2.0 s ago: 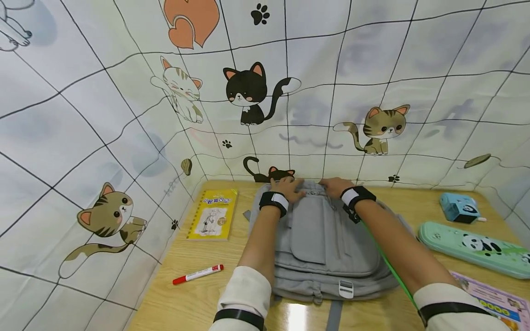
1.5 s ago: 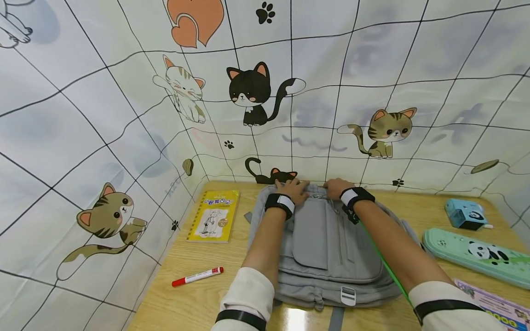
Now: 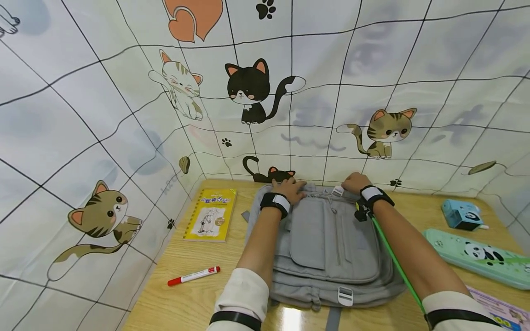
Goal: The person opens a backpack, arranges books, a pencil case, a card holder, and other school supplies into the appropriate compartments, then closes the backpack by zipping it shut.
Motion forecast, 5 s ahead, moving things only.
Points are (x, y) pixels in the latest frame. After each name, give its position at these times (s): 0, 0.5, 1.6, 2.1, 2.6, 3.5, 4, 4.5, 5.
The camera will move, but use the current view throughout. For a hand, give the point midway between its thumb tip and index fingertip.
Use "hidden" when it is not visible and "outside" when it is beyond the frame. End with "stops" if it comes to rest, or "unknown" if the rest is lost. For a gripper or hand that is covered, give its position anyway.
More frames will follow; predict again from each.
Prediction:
right hand: (350, 189) (359, 190) (361, 194) (373, 197) (384, 201) (396, 210) (404, 217) (410, 225) (417, 236)

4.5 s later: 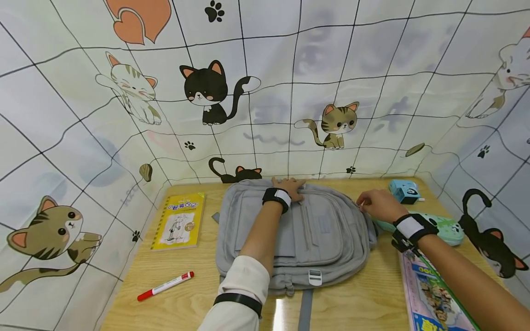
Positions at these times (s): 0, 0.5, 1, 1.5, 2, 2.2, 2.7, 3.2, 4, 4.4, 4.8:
gray backpack: (296, 235) (296, 236) (296, 235) (297, 235) (296, 236) (296, 236) (296, 234) (303, 234) (303, 243) (304, 243) (308, 241)
right hand: (364, 207) (370, 215) (372, 224) (374, 230) (361, 209) (345, 195) (328, 194) (355, 212) (339, 199) (340, 213) (354, 228)

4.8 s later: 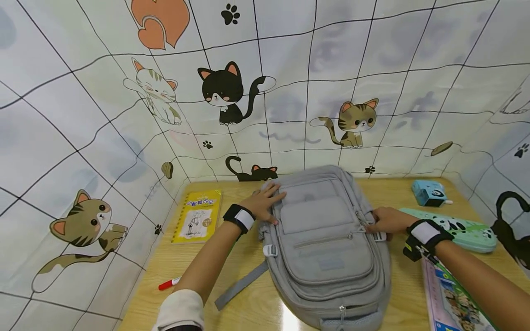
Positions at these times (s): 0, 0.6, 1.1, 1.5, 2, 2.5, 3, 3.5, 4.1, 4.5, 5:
left hand: (285, 207) (317, 232) (332, 312) (327, 306) (293, 289) (295, 288) (276, 271) (267, 249) (263, 234) (263, 227) (261, 223)

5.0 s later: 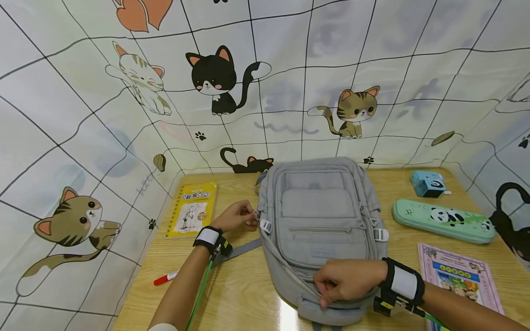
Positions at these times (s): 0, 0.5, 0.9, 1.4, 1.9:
left hand: (257, 217) (257, 215) (285, 219) (304, 239) (306, 228)
right hand: (328, 303) (325, 297) (325, 274) (328, 221) (342, 209)

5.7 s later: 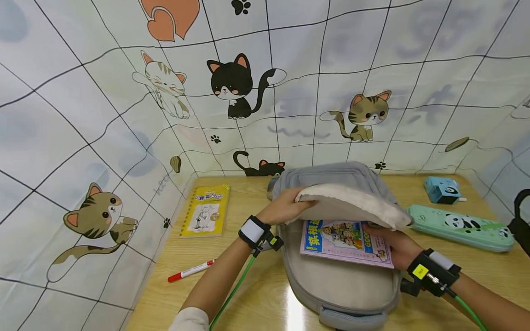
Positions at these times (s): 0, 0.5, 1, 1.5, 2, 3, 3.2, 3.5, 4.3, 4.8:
pink illustrated book: (346, 240) (343, 233) (341, 226) (321, 232) (314, 235) (331, 230) stops
left hand: (323, 197) (320, 197) (324, 198) (324, 198) (324, 198) (315, 210) (313, 211) (305, 212) (216, 202) (206, 204)

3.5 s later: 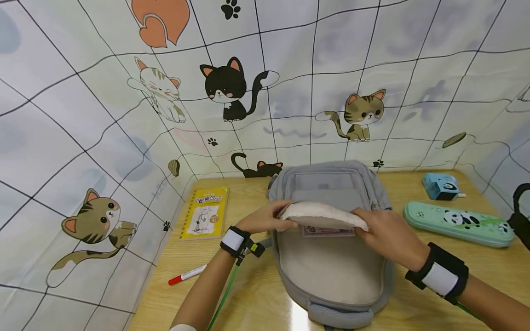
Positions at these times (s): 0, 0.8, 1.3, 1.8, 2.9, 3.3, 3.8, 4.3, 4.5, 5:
yellow book: (205, 212) (207, 211) (207, 212) (207, 208) (321, 281) (323, 269) (318, 253) (321, 246) (322, 246) (325, 236)
left hand: (301, 213) (215, 204) (204, 206) (203, 198) (324, 263) (329, 253) (323, 237) (314, 230) (327, 251) (339, 250)
right hand: (355, 222) (352, 212) (351, 212) (351, 212) (352, 203) (355, 202) (351, 197) (350, 197) (350, 196) (349, 202)

